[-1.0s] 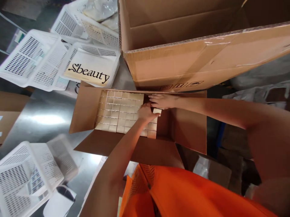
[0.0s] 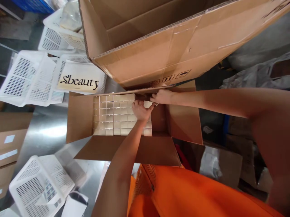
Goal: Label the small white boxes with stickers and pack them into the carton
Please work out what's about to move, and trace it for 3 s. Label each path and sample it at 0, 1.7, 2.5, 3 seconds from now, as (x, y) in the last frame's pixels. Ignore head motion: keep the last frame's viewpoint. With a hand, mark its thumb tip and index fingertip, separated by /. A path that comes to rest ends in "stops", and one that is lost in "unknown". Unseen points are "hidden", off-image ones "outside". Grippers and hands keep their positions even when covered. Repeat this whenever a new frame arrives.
small white box with gold end: (149, 104) hidden (139, 101) hidden
left hand: (152, 104)/(145, 104) (139, 112)/(138, 107) outside unknown

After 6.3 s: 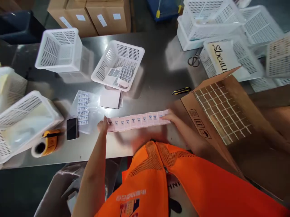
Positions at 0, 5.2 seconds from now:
row of small labeled white boxes: (138, 121) (147, 136)
left hand: (106, 118)/(105, 121) (123, 138)/(126, 136)
right hand: (160, 119)/(165, 112) (166, 139)/(161, 128)

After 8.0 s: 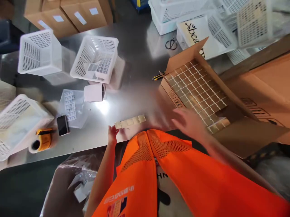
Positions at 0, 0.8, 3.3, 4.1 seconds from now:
row of small labeled white boxes: (130, 122) (130, 122) (130, 122) (141, 118)
bunch of small white boxes: hidden (210, 108) (237, 112) (234, 113)
right hand: (175, 119)/(174, 110) (215, 121)/(217, 107) (230, 116)/(225, 103) (144, 119)/(138, 115)

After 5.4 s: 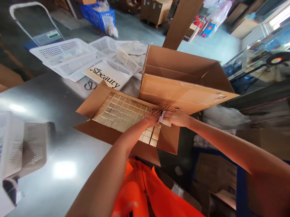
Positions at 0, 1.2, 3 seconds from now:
left hand: (157, 122)/(159, 116) (134, 119)/(133, 110) (116, 118)/(119, 112)
right hand: (167, 119)/(164, 120) (174, 118)/(167, 109) (156, 125)/(153, 122)

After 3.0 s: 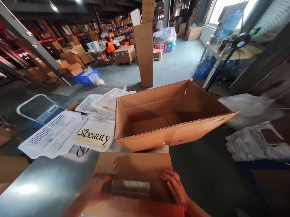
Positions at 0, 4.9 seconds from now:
small brown carton: (134, 184) outside
large empty cardboard box: (168, 118) (289, 120)
left hand: (110, 198)/(114, 181) (161, 142)/(174, 145)

